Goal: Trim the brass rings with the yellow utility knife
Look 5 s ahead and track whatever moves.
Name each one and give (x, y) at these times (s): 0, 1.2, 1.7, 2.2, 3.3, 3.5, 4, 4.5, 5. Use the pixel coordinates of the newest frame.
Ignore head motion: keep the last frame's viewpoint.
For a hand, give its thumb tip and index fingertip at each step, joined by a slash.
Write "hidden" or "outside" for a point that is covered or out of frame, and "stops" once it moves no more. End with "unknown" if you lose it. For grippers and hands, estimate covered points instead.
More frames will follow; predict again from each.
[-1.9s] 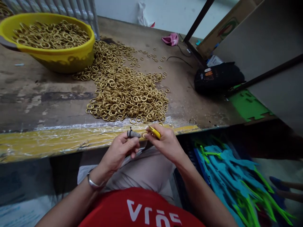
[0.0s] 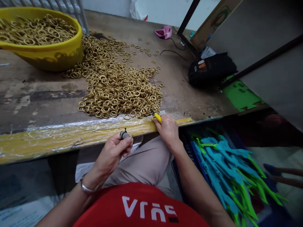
yellow utility knife: (158, 117) (144, 146) (148, 133) (161, 113) (145, 134) (141, 146) (146, 131) (148, 138) (147, 136)
handful of brass rings: hidden hidden hidden (123, 145) hidden hidden (118, 150) stops
left hand: (133, 139)/(129, 143) (136, 149)/(133, 150) (134, 154)/(130, 157) (127, 136)/(130, 142) (131, 149)/(130, 147) (131, 147)/(128, 147) (131, 149)/(128, 152) (129, 146)/(127, 148) (129, 146)/(127, 144)
right hand: (155, 119)/(159, 121) (149, 148)/(143, 148) (156, 134)/(152, 135) (158, 114)/(159, 117) (134, 140)/(132, 141) (143, 145)/(136, 144) (154, 133)/(151, 134) (131, 144)/(131, 139) (131, 142)/(130, 138)

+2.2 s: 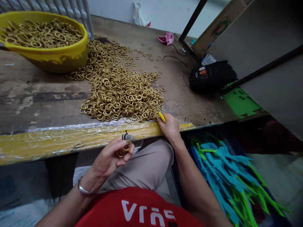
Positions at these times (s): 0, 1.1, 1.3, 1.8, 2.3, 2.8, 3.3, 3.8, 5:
yellow utility knife: (162, 117) (147, 140) (142, 151) (147, 136) (149, 143) (149, 141) (153, 145) (153, 145) (152, 136)
handful of brass rings: (124, 150) hidden hidden (119, 155) (116, 155) (118, 155) (119, 157) (119, 159) (119, 160)
left hand: (129, 141)/(131, 146) (132, 154)/(132, 152) (133, 153)/(129, 152) (132, 154)/(129, 157) (130, 151)/(128, 153) (130, 150)/(128, 149) (134, 158)/(134, 156) (135, 158)/(136, 159) (136, 160)/(132, 164)
right hand: (159, 119)/(160, 121) (136, 145)/(134, 146) (144, 150)/(137, 148) (155, 138)/(151, 139) (133, 149)/(133, 144) (132, 148)/(132, 142) (138, 145)/(140, 140) (140, 143)/(140, 142) (158, 138)/(154, 138)

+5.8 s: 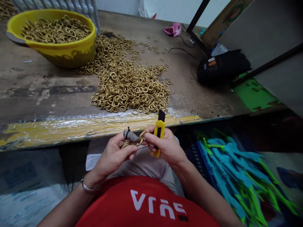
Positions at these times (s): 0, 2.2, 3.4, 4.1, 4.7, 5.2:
yellow utility knife: (159, 132) (133, 116) (149, 138) (158, 122) (137, 110) (152, 127)
handful of brass rings: (126, 145) (111, 138) (131, 146) (122, 151) hidden hidden
brass ring: hidden hidden (140, 132) (137, 148) hidden hidden
left hand: (138, 145)/(138, 143) (112, 125)/(120, 130) (140, 134)/(141, 138) (137, 149)/(133, 152) (122, 149)/(117, 154) (135, 135)/(138, 138)
right hand: (144, 134)/(145, 137) (121, 126)/(128, 131) (152, 138)/(143, 134) (160, 125)/(158, 125) (142, 111)/(142, 113) (139, 131)/(140, 136)

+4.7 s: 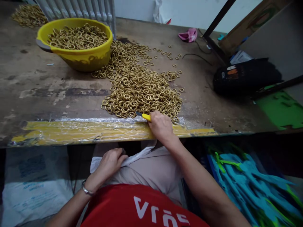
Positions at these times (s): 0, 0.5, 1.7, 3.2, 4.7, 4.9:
yellow utility knife: (146, 117) (163, 141) (167, 132) (164, 146) (171, 126) (167, 135)
brass ring: hidden (146, 144) (151, 165) hidden hidden hidden
brass ring: hidden hidden hidden hidden (152, 131) (148, 141)
left hand: (127, 156)/(122, 161) (144, 148)/(147, 150) (151, 162)/(148, 168) (145, 148)/(143, 151) (146, 134)/(145, 137) (148, 143)/(151, 147)
right hand: (151, 119)/(151, 121) (149, 144)/(149, 149) (171, 136)/(167, 136) (154, 145)/(157, 152) (158, 128)/(159, 134) (152, 138)/(154, 143)

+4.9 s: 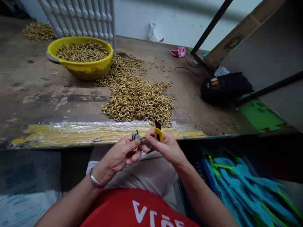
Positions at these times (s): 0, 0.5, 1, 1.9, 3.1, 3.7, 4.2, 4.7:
yellow utility knife: (159, 134) (151, 149) (161, 128) (152, 136) (148, 123) (150, 133) (145, 143) (168, 127)
brass ring: (143, 139) (144, 142) (147, 148) hidden hidden hidden hidden hidden
left hand: (143, 140)/(145, 144) (146, 148)/(143, 153) (148, 151)/(143, 157) (141, 143)/(141, 143) (137, 134)/(136, 138) (138, 137)/(135, 140) (139, 138)/(135, 143) (141, 141)/(136, 146)
right hand: (146, 137)/(148, 141) (157, 149)/(149, 147) (163, 128)/(161, 130) (141, 133)/(148, 139) (152, 125)/(151, 126) (140, 130)/(144, 137) (152, 144)/(146, 143) (167, 129)/(167, 131)

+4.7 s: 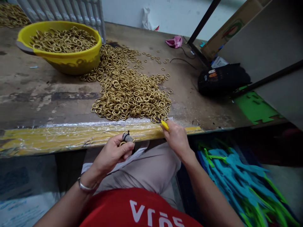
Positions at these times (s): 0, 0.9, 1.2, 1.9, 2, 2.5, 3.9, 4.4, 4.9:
yellow utility knife: (164, 125) (151, 132) (150, 134) (160, 128) (166, 123) (167, 118) (170, 123) (170, 117) (150, 147)
handful of brass rings: (123, 144) (127, 149) (123, 155) (127, 162) (130, 155) (125, 148) hidden (127, 148) (124, 161)
brass ring: hidden (137, 132) (136, 136) (144, 159) (143, 153) hidden hidden hidden hidden
left hand: (136, 143)/(131, 148) (137, 137)/(141, 138) (136, 141)/(138, 143) (142, 163)/(136, 167) (144, 162)/(138, 165) (133, 135)/(137, 141) (140, 147)/(136, 152) (135, 136)/(137, 141) (137, 148)/(140, 150)
right hand: (163, 126)/(164, 129) (141, 128)/(143, 132) (138, 135)/(139, 141) (162, 130)/(159, 131) (163, 124)/(163, 125) (156, 118)/(157, 122) (167, 123)/(167, 125) (159, 120)/(160, 123) (140, 142)/(140, 143)

